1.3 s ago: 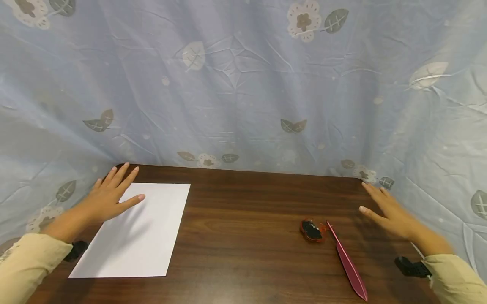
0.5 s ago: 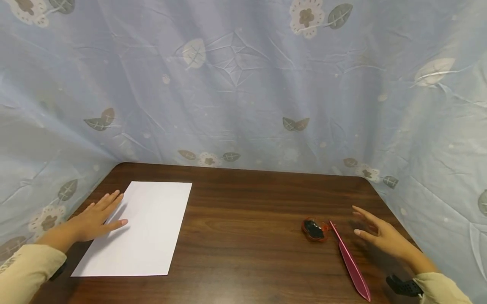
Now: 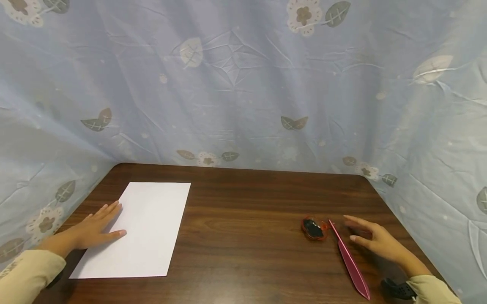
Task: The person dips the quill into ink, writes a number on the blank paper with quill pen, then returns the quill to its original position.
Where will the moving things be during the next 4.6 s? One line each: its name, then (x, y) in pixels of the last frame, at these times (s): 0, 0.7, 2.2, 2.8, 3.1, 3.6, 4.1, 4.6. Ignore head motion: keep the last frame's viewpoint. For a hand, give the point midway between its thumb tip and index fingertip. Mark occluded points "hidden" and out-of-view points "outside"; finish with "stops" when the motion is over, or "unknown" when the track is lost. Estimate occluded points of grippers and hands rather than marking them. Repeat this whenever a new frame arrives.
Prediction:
magenta feather quill pen: (349, 262) (349, 261) (356, 239) (369, 216) (364, 218) (356, 221) stops
right hand: (345, 226) (335, 235) (340, 225) (337, 218) (333, 222) (325, 227) stops

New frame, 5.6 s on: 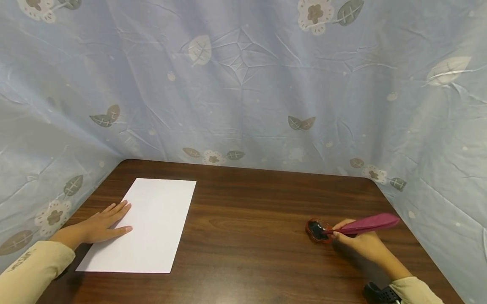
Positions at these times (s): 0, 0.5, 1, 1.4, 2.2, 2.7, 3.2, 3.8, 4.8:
magenta feather quill pen: (361, 225) (362, 224) (364, 222) (351, 210) (277, 195) (243, 192) (218, 190) (207, 191) (201, 195)
right hand: (330, 231) (330, 230) (331, 227) (317, 213) (248, 201) (217, 195) (197, 192) (189, 191) (186, 196)

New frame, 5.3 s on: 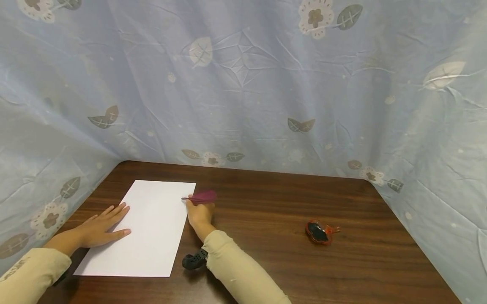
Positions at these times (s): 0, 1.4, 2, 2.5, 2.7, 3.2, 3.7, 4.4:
magenta feather quill pen: (201, 198) (200, 198) (196, 199) (189, 201) (186, 201) (177, 206) (170, 211) (161, 222)
right hand: (188, 198) (189, 199) (184, 200) (177, 203) (174, 204) (164, 208) (157, 216) (147, 231)

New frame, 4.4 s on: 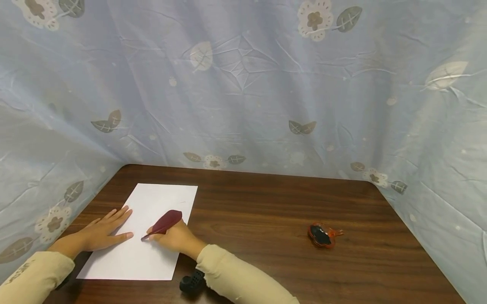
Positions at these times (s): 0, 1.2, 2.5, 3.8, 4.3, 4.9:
magenta feather quill pen: (163, 225) (184, 235) (198, 212) (161, 223) (161, 222) (185, 204)
right hand: (149, 234) (171, 251) (185, 220) (149, 230) (150, 229) (169, 209)

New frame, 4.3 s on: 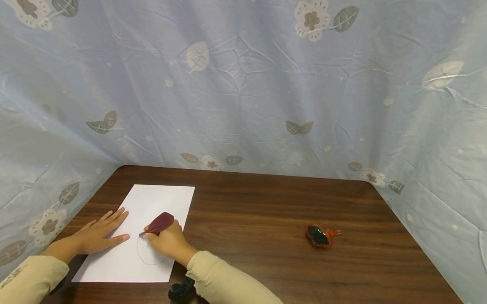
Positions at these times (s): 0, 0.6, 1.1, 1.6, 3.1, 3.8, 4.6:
magenta feather quill pen: (157, 224) (182, 205) (219, 193) (260, 186) (365, 236) (358, 266) (352, 270)
right hand: (146, 231) (166, 210) (201, 195) (242, 187) (340, 226) (340, 241) (338, 241)

